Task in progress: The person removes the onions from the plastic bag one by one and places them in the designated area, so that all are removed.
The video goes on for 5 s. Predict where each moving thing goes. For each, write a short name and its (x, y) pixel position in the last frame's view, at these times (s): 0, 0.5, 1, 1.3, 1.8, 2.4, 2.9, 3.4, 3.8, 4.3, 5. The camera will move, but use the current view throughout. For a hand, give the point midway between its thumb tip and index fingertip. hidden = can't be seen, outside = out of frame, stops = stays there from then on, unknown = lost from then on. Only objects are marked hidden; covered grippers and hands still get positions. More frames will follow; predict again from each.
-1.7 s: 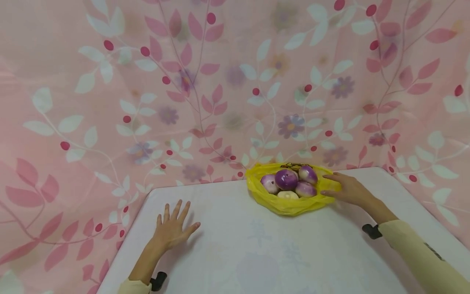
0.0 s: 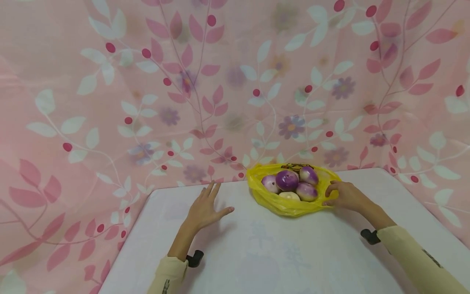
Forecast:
dark purple onion: (287, 180) (287, 180) (287, 180) (287, 180) (287, 180) (287, 180) (287, 180) (287, 180) (284, 179) (265, 177) (230, 184)
left hand: (224, 196) (243, 187) (260, 182) (269, 177) (280, 174) (286, 178) (287, 179) (287, 181) (283, 178) (264, 176) (229, 183)

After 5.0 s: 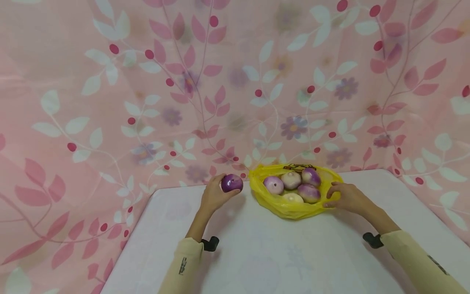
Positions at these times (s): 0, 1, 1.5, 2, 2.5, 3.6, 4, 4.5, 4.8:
dark purple onion: (232, 185) (204, 196) stops
left hand: (231, 183) (202, 195) (203, 195) (208, 189) (238, 182) (278, 182) (287, 184) (288, 191) (288, 195)

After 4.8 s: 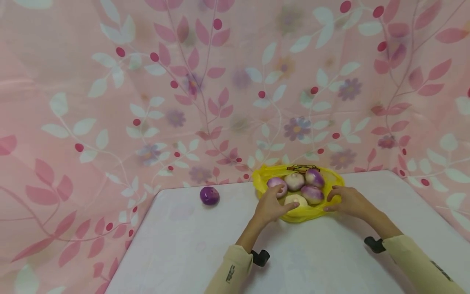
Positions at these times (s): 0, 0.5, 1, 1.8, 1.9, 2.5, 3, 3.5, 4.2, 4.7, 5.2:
white onion: (296, 203) (296, 203) (296, 203) (295, 203) (295, 203) (294, 203) (286, 200) (272, 197) (243, 191) (218, 186) (200, 187)
left hand: (291, 196) (290, 200) (290, 202) (293, 206) (292, 207) (294, 203) (286, 198) (270, 195) (241, 188) (216, 185) (196, 185)

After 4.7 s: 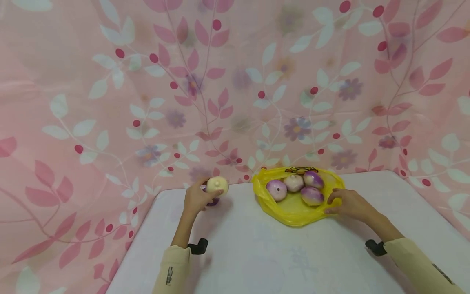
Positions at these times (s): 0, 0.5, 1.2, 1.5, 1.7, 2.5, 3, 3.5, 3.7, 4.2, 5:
white onion: (217, 187) (200, 188) (187, 196) (187, 199) stops
left hand: (216, 186) (196, 186) (183, 194) (182, 198) (183, 200) (184, 194) (193, 186) (212, 181) (219, 180) (239, 181) (266, 183)

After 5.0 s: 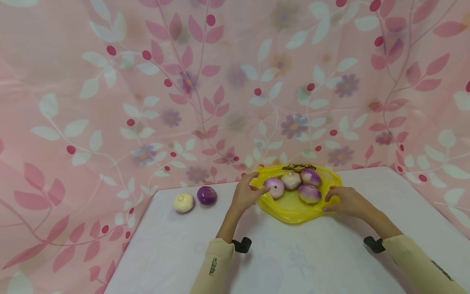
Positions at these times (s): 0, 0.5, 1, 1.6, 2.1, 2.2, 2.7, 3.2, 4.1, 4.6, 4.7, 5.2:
pale purple onion: (274, 188) (274, 188) (274, 188) (274, 188) (274, 188) (274, 188) (274, 189) (275, 189) (267, 186) (250, 181) (246, 180) (224, 175)
left hand: (263, 182) (271, 184) (270, 187) (268, 188) (269, 188) (268, 188) (271, 188) (272, 188) (263, 186) (249, 181) (245, 179) (222, 176)

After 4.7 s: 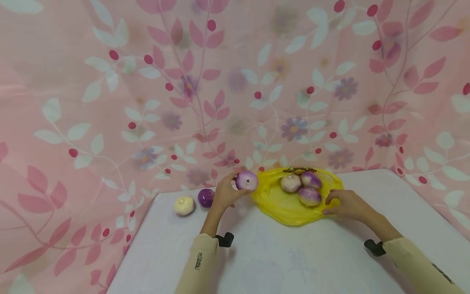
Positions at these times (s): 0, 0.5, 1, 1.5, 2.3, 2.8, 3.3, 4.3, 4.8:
pale purple onion: (247, 182) (225, 178) (203, 179) (184, 183) (163, 196) (162, 206) (164, 209) stops
left hand: (245, 182) (222, 179) (200, 180) (180, 184) (158, 196) (158, 206) (161, 209) (167, 192) (194, 185)

